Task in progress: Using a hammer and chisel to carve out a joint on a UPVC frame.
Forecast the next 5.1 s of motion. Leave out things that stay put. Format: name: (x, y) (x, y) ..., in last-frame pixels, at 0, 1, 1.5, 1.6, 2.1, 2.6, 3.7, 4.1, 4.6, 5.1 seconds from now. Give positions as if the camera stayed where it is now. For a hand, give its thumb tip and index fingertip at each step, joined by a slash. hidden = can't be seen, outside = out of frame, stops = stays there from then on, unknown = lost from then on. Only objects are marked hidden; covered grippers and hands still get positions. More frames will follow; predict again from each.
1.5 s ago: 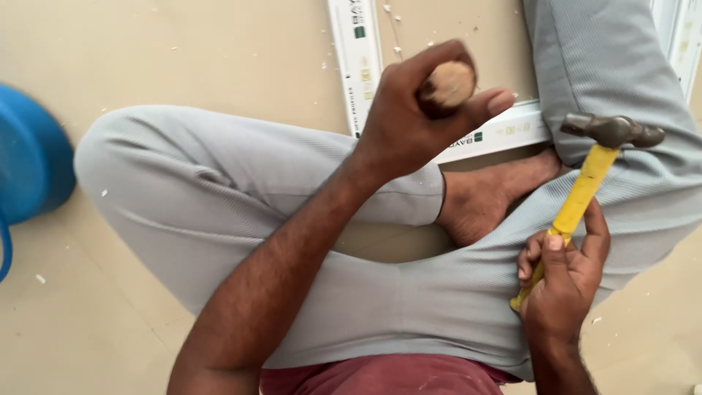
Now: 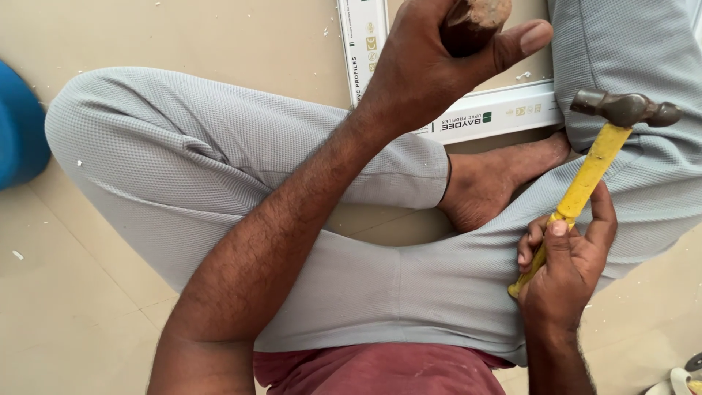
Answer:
yellow-handled ball-peen hammer: (584, 187) (643, 172) (666, 124) (670, 114) (694, 65) outside (550, 117) (551, 119) (550, 116) (666, 265)
wooden-handled chisel: (461, 38) outside (511, 20) (510, 19) (494, 42) (488, 53) (466, 50) (466, 53) (480, 56) (476, 78)
left hand: (534, 46)/(478, 46) (565, 4)/(544, 8) (575, 38)/(559, 0) (575, 40)/(560, 0) (557, 57)/(549, 0) (544, 73)/(536, 14) (502, 67)/outside (503, 71)/outside (510, 81)/(506, 13) (519, 110)/(527, 40)
right hand: (559, 217)/(596, 182) (620, 222)/(644, 199) unknown

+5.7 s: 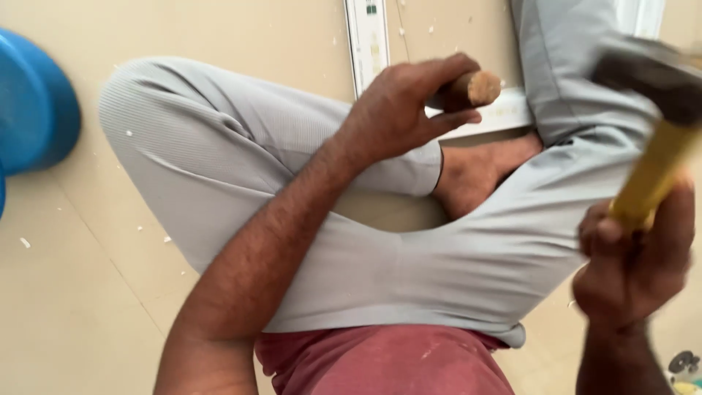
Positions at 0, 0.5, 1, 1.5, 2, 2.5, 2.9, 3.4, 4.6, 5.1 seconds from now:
yellow-handled ball-peen hammer: (647, 181) (535, 165) (577, 142) (505, 137) (504, 136) (506, 137) (507, 136) (506, 132) (599, 193) (629, 157)
wooden-handled chisel: (444, 97) (443, 92) (432, 77) (418, 86) (434, 93) (472, 78) (473, 75) (473, 77) (462, 95) (457, 86)
left hand: (480, 117)/(475, 75) (477, 114)/(473, 79) (480, 100)/(467, 51) (451, 109)/(436, 57) (467, 111)/(463, 65) (489, 93)/(488, 44) (491, 91)/(485, 50) (485, 94)/(478, 56) (484, 111)/(480, 75) (482, 105)/(481, 64)
right hand: (596, 216)/(648, 172) (558, 235)/(579, 199) (542, 185)/(566, 146) (500, 168)/(508, 135) (498, 167)/(505, 134) (500, 169)/(507, 136) (500, 167)/(508, 134) (499, 166)/(508, 133) (557, 218)/(598, 166) (586, 198)/(623, 151)

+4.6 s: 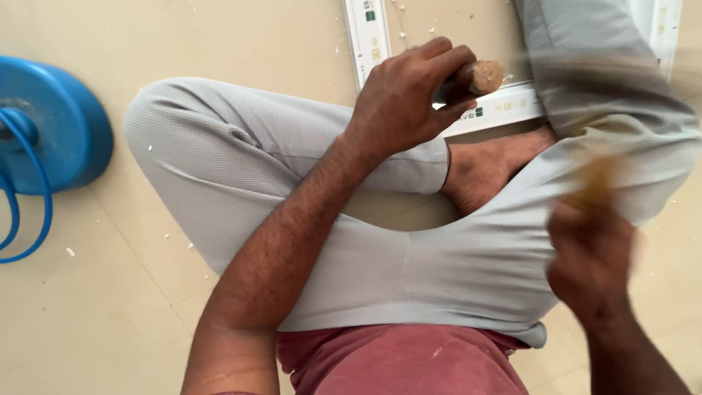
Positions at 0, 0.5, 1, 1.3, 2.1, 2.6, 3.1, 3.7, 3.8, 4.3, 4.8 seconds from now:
yellow-handled ball-peen hammer: (596, 176) (619, 136) (519, 120) (508, 122) (503, 116) (684, 175) (532, 131) (557, 134) (514, 137) (553, 139) (624, 176)
wooden-handled chisel: (450, 90) (441, 81) (357, 80) (380, 82) (375, 77) (412, 71) (436, 85) (395, 74) (392, 69) (404, 62) (449, 84)
left hand: (474, 104)/(464, 69) (469, 98)/(462, 58) (389, 46)/(380, 64) (408, 43)/(390, 68) (425, 44)/(394, 72) (472, 75)/(442, 72) (494, 86)/(463, 79) (463, 65)/(427, 75) (449, 57)/(413, 72) (459, 62)/(427, 66) (499, 85)/(473, 70)
right hand: (556, 205)/(592, 147) (584, 182)/(617, 131) (517, 142)/(525, 113) (512, 141)/(520, 109) (503, 142)/(512, 109) (629, 205)/(626, 187) (590, 194)/(608, 153) (545, 173)/(582, 126) (514, 170)/(538, 129) (548, 191)/(565, 164) (621, 162)/(658, 114)

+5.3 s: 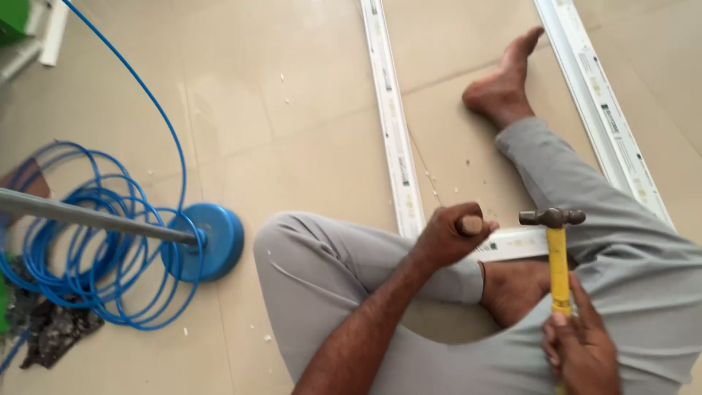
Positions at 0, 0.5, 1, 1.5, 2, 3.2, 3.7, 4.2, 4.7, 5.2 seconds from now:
yellow-handled ball-peen hammer: (560, 287) (530, 268) (475, 218) stops
wooden-handled chisel: (461, 226) (419, 200) (384, 188) (404, 193) (396, 191) (427, 244) (418, 240) (402, 177) (419, 190) (417, 194)
left hand: (496, 223)/(477, 225) (455, 202)/(436, 207) (416, 174)/(401, 186) (437, 178)/(419, 189) (427, 176)/(414, 189) (472, 250)/(462, 255) (467, 246)/(455, 251) (425, 164)/(414, 177) (451, 181)/(434, 192) (446, 189)/(428, 195)
right hand: (555, 314)/(569, 275) (521, 290)/(527, 259) (478, 234)/(479, 212) (405, 234)/(404, 225) (411, 246)/(420, 233) (421, 249)/(411, 233) (415, 242)/(410, 235) (414, 230)/(410, 208) (412, 212)/(416, 203) (424, 229)/(427, 217)

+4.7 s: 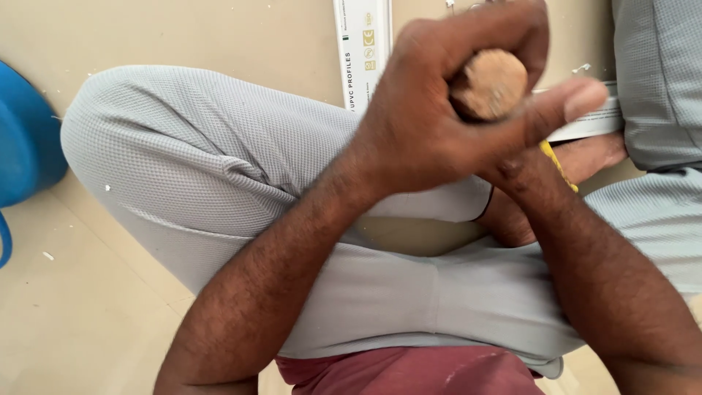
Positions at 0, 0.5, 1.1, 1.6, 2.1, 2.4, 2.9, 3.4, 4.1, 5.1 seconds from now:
yellow-handled ball-peen hammer: (547, 151) (547, 151) (514, 62) outside outside outside (649, 255) (622, 120) (556, 92) (641, 89)
wooden-handled chisel: (475, 91) (462, 96) (431, 186) (433, 174) (440, 167) (438, 167) (429, 166) (459, 79) (433, 45) outside
left hand: (591, 106)/(509, 98) (557, 114)/(488, 102) (505, 236)/(464, 225) (507, 220)/(483, 203) (514, 199)/(478, 181) (514, 195)/(474, 180) (510, 181)/(465, 178) (552, 103)/(504, 63) (525, 40)/(473, 45) outside
right hand: (427, 112)/(430, 68) (433, 125)/(437, 87) (510, 75)/(517, 32) outside outside (652, 258)/(654, 248) (635, 268)/(645, 253) (605, 116)/(660, 57) (552, 105)/(592, 55) (623, 101)/outside

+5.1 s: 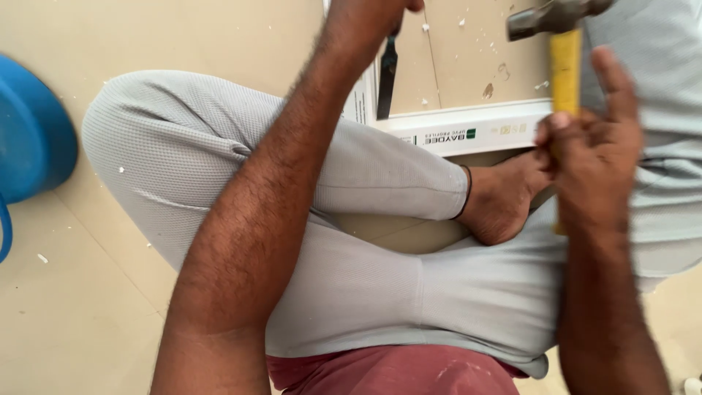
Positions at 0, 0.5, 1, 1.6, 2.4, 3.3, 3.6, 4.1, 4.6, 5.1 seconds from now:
yellow-handled ball-peen hammer: (565, 99) (569, 86) (576, 67) (532, 128) (515, 130) (515, 129) (512, 129) stops
wooden-handled chisel: (391, 38) (398, 25) (432, 74) (456, 145) stops
left hand: outside (459, 11)/(429, 33) (481, 74)/(446, 84) (513, 174)/(506, 134) (512, 158)/(518, 125) (517, 147)/(524, 140) (513, 148)/(524, 136) (505, 150)/(526, 123) stops

